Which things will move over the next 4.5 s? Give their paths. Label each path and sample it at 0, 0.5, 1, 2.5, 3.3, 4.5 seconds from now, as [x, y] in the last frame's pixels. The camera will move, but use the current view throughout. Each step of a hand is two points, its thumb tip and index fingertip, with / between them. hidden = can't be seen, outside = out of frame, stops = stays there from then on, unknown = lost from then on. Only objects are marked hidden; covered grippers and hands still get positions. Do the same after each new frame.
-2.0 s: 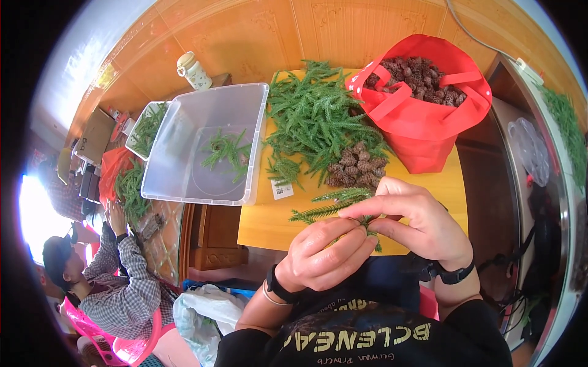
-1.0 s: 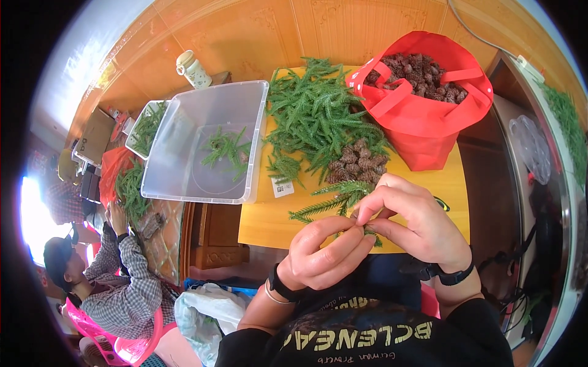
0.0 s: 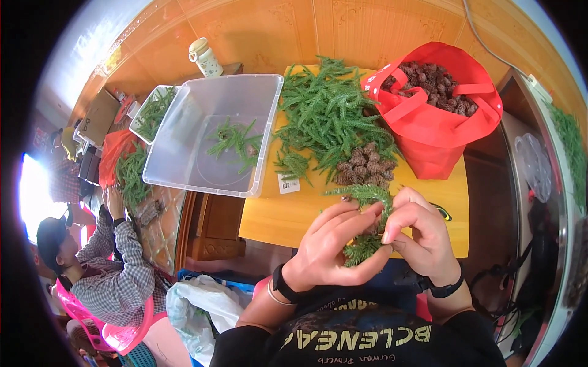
green pine sprig bunch with pinecone: [372, 223] [378, 223] [368, 239] [354, 243] [347, 240] [352, 253]
left hand: [372, 246]/[386, 247] [370, 249]/[387, 247] [383, 249]/[368, 223] [345, 220]/[344, 215] [348, 226]/[344, 212] [347, 252]/[342, 238]
right hand: [381, 238]/[386, 235] [387, 237]/[394, 236] [381, 230]/[384, 223] [361, 223]/[363, 220] [356, 222]/[358, 213] [354, 232]/[356, 227]

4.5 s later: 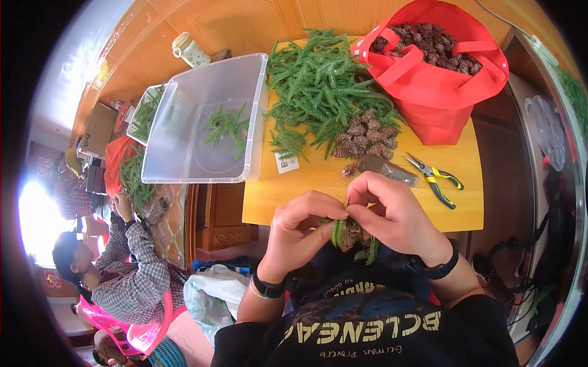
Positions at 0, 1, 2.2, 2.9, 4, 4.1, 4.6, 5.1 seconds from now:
green pine sprig bunch with pinecone: [349, 233] [351, 229] [343, 227] [344, 222] [341, 211] stops
left hand: [344, 231]/[337, 217] [354, 247]/[341, 223] [350, 240]/[332, 225] [350, 235]/[332, 225] [339, 231]/[340, 218] [339, 232]/[340, 219] [341, 221]/[335, 215] [359, 260]/[322, 209]
right hand: [349, 209]/[351, 204] [352, 208]/[355, 206] [351, 229]/[350, 218] [355, 225]/[348, 214] [352, 202]/[349, 196] [350, 202]/[348, 196] [341, 200]/[344, 195] [344, 200]/[348, 192]

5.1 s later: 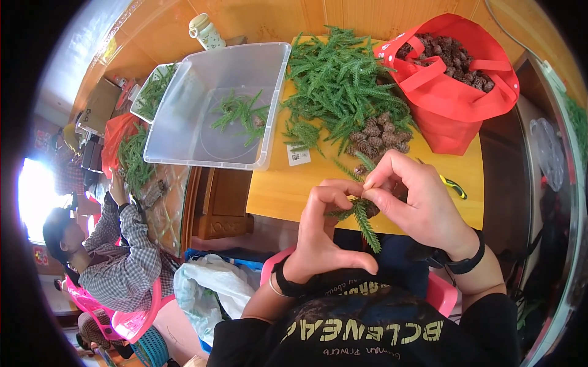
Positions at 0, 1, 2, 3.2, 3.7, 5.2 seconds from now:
green pine sprig bunch with pinecone: [362, 204] [359, 193] [381, 211] [392, 183] [393, 190] [365, 190]
yellow and black needle-nose pliers: [446, 181] [446, 181] [446, 181] [446, 181] [446, 181] [418, 224]
left hand: [379, 255]/[347, 202] [352, 201]/[349, 199] [370, 216]/[363, 202] [389, 190]/[381, 170] [383, 187]/[384, 183] [365, 200]/[357, 186]
right hand: [369, 195]/[374, 188] [366, 187]/[374, 183] [372, 194]/[379, 187] [408, 182]/[415, 183] [410, 192]/[415, 191] [422, 251]/[427, 246]

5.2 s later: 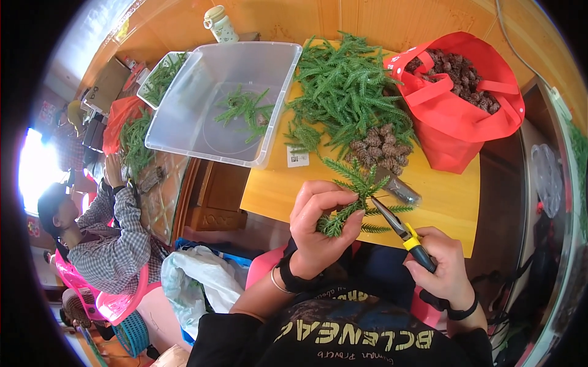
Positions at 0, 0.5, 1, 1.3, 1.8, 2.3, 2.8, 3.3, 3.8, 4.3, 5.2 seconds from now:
green pine sprig bunch with pinecone: [358, 199] [361, 201] [358, 204] [360, 206] [354, 222] [356, 190] [359, 189] [359, 189] [357, 206] [351, 184] [354, 188]
yellow and black needle-nose pliers: [409, 238] [411, 237] [411, 232] [414, 230] [423, 219] [418, 221] [411, 230] [407, 227] [419, 220] [416, 215] [398, 231]
left hand: [358, 209]/[351, 194] [355, 211]/[352, 199] [351, 199]/[355, 198] [355, 197]/[354, 196] [360, 203]/[361, 207] [349, 190]/[351, 181] [358, 195]/[358, 182] [358, 196]/[361, 184] [358, 191]/[363, 188] [353, 188]/[352, 178] [357, 196]/[364, 190]
right hand: [409, 265]/[416, 261] [412, 264]/[423, 260] [411, 253]/[425, 251] [415, 250]/[427, 247] [433, 229]/[444, 229] [419, 251]/[416, 236] [405, 257]/[403, 238] [398, 253]/[405, 245] [418, 233]/[434, 234] [412, 247]/[408, 224] [389, 261]/[387, 250]

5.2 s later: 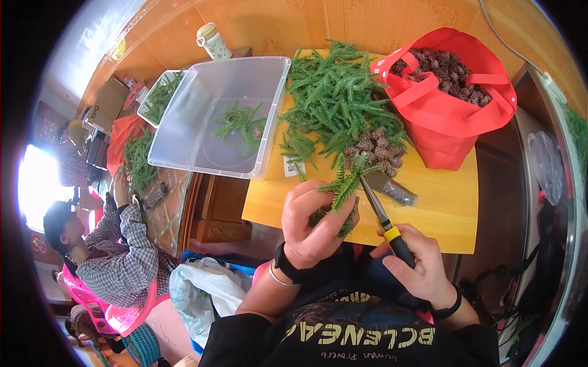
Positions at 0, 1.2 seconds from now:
right hand: [384, 261]/[383, 251] [392, 258]/[385, 239]

